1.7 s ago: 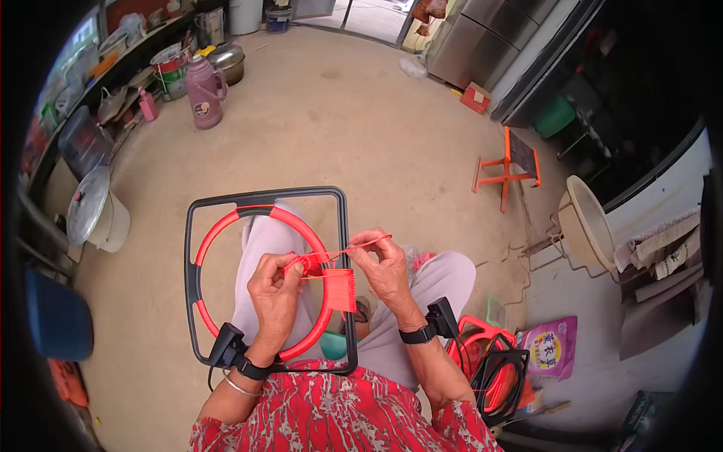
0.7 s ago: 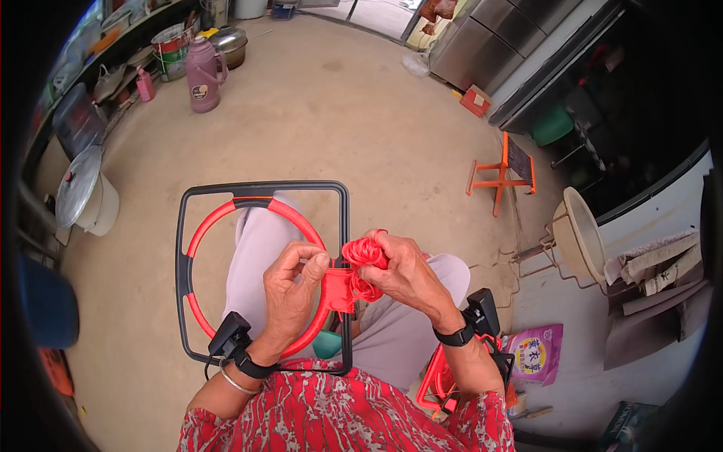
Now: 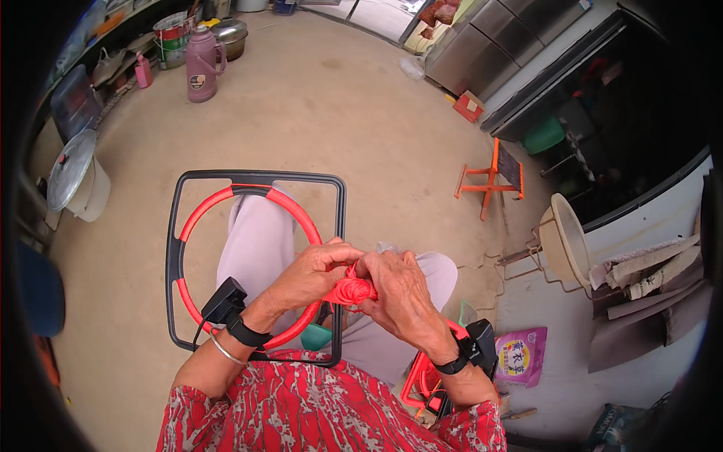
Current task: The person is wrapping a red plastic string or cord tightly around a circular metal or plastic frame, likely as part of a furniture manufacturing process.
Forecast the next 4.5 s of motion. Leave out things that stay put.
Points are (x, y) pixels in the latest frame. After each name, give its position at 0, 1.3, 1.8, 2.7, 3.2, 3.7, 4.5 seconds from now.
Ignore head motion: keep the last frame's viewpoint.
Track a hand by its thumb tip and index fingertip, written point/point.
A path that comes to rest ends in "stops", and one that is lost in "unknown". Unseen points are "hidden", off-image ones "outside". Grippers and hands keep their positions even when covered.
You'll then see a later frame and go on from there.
black square frame with red-wrapped ring: (256, 267) (257, 268) (263, 268) (272, 268) (267, 271) stops
bundle of red plastic cord: (355, 289) (369, 286) (385, 305) (400, 295) (399, 285) (392, 284) (439, 250)
left hand: (349, 267)/(362, 256) (312, 260)/(320, 262) (323, 255)/(343, 265) (347, 279)/(360, 285) (347, 279)/(350, 288) (342, 273)/(344, 282) (329, 284)/(340, 289)
right hand: (364, 294)/(368, 274) (356, 274)/(351, 270) (386, 286)/(387, 303) (408, 275)/(410, 298) (403, 268)/(404, 292) (396, 267)/(398, 287) (428, 260)/(435, 249)

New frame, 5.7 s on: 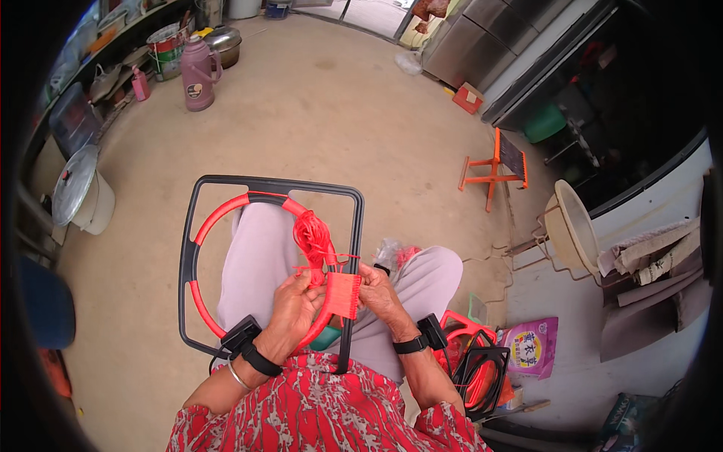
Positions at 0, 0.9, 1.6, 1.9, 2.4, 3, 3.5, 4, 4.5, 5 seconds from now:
bundle of red plastic cord: (314, 243) (388, 258) (493, 296) (385, 296) (432, 301) (479, 308) (489, 302) (431, 276) (356, 260) (319, 253)
left hand: (306, 269)/(313, 271) (332, 268)/(340, 271) (336, 267)/(343, 268) (332, 268)/(338, 268) (344, 277)/(349, 269) (354, 284)/(354, 280) (352, 274)/(341, 249) (312, 234)/(318, 245) (299, 242)/(307, 247) (309, 260)/(308, 264)
right hand: (345, 278)/(338, 272) (401, 262)/(403, 248) (478, 286)/(483, 283) (381, 284)/(376, 275) (430, 287)/(430, 295) (502, 284)/(496, 298) (486, 304)/(490, 307) (412, 288)/(414, 271) (352, 278)/(361, 259) (318, 268)/(315, 259)

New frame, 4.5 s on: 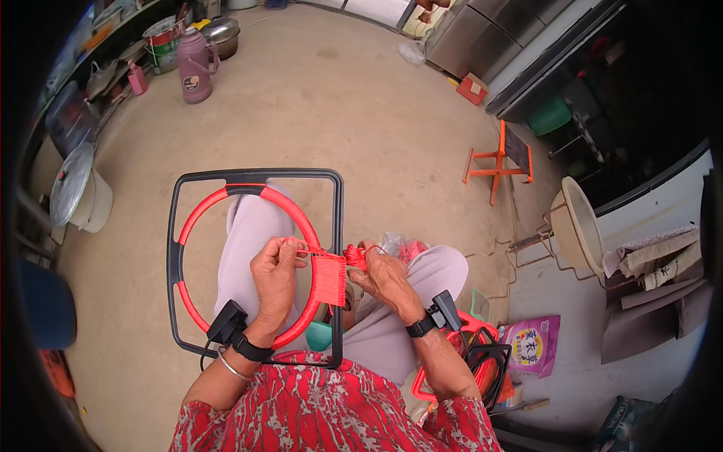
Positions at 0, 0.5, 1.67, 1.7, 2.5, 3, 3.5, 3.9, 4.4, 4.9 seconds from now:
bundle of red plastic cord: (356, 258) (317, 251) (323, 252) (326, 253) (465, 241) (473, 252) (376, 274) (386, 276) (387, 265) (388, 277)
left hand: (296, 240)/(304, 245) (307, 258)/(306, 262) (286, 244)/(300, 248) (286, 244)/(299, 250) (278, 243)/(294, 246) (312, 251)/(323, 251) (306, 248)/(338, 256) (309, 251)/(334, 254) (322, 262)/(340, 270) (329, 270)/(342, 281)
right hand: (352, 276)/(361, 256) (316, 267)/(313, 257) (332, 263)/(323, 244) (340, 260)/(329, 243) (501, 198)/(482, 206) (460, 240)/(460, 234) (373, 255)/(371, 260) (388, 256)/(387, 261) (399, 238)/(395, 251) (386, 258)/(392, 271)

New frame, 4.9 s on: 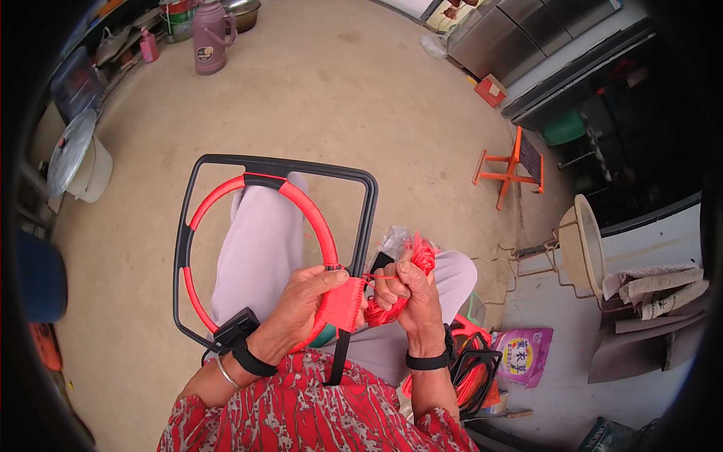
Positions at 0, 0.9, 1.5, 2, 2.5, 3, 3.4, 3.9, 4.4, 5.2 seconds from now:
black square frame with red-wrapped ring: (272, 264) (272, 261) (269, 263) (262, 263) (259, 262) (268, 263) (267, 255) (266, 249) stops
bundle of red plastic cord: (402, 282) (395, 287) (423, 278) (368, 230) (334, 241) (337, 240) (309, 243) (329, 246) (317, 251) (324, 258)
left hand: (341, 270)/(353, 281) (334, 266)/(355, 271) (333, 257)/(353, 255) (308, 250)/(322, 240) (300, 247)/(309, 240) (298, 248)/(312, 248) (308, 255)/(323, 254) (298, 246)/(300, 249) (305, 251)/(300, 254) (309, 254)/(300, 256)
right hand: (403, 263)/(406, 276) (411, 260)/(409, 282) (432, 249)/(420, 250) (378, 244)/(372, 207) (376, 245)/(377, 222) (382, 261)/(379, 255) (361, 269)/(353, 260) (376, 267)/(374, 260) (353, 261)/(351, 248) (370, 250)/(363, 244)

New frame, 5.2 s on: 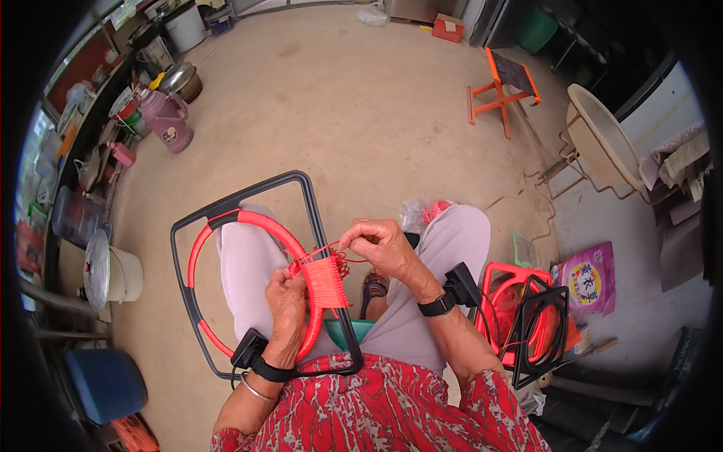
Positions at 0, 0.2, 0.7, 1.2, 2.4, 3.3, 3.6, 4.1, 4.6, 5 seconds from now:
black square frame with red-wrapped ring: (261, 280) (260, 281) (259, 281) (260, 280) (256, 286) (251, 291) (251, 289) (252, 286) (252, 285) (231, 288)
bundle of red plastic cord: (320, 266) (319, 264) (343, 265) (353, 255) (372, 226) (512, 178) (522, 223) (365, 275) (356, 278) (376, 268)
left hand: (304, 268)/(297, 273) (305, 268)/(301, 270) (313, 268)/(318, 261) (325, 273)/(328, 262) (324, 274)/(328, 259) (320, 273)/(322, 261) (319, 276)/(322, 263) (318, 277)/(320, 263) (318, 274)/(326, 263) (300, 258)/(314, 264)
right hand: (349, 243)/(342, 240) (340, 263)/(331, 251) (354, 274)/(344, 253) (362, 267)/(360, 251) (382, 216)/(370, 201) (533, 123)/(510, 150) (498, 226)/(505, 218) (344, 259)/(349, 269) (334, 276)/(343, 284) (370, 233)/(364, 234)

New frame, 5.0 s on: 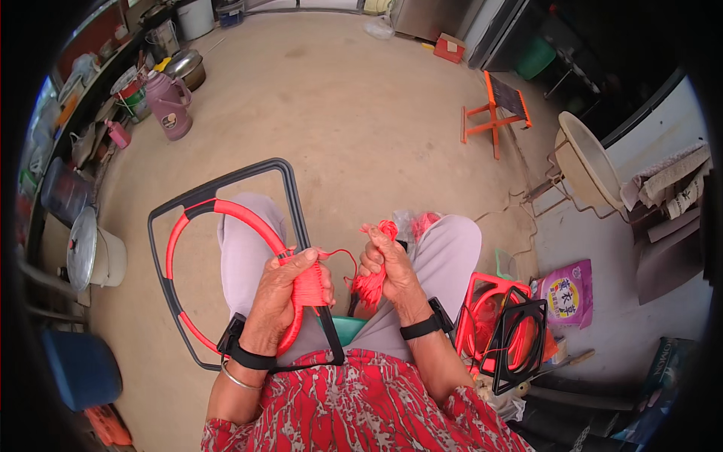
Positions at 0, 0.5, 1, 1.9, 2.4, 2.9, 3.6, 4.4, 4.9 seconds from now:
black square frame with red-wrapped ring: (238, 273) (152, 214) (221, 155) (186, 142) (197, 147) (196, 157) (218, 190) (166, 223) (159, 243)
bundle of red plastic cord: (375, 267) (340, 259) (312, 257) (362, 235) (348, 236) (304, 261) (343, 216) (447, 177) (491, 182)
left hand: (312, 249)/(323, 256) (241, 197)/(254, 209) (348, 189)/(340, 202) (325, 146)/(320, 163) (319, 143)/(316, 160) (296, 151)/(293, 171) (228, 139)/(261, 157) (161, 205)/(192, 223) (151, 230)/(178, 242)
right hand: (372, 233)/(365, 234) (346, 234)/(343, 241) (334, 238)/(316, 243) (384, 228)/(385, 229) (381, 223)/(379, 219) (324, 252)/(315, 237) (352, 224)/(351, 227) (463, 200)/(460, 193) (514, 213)/(512, 199)

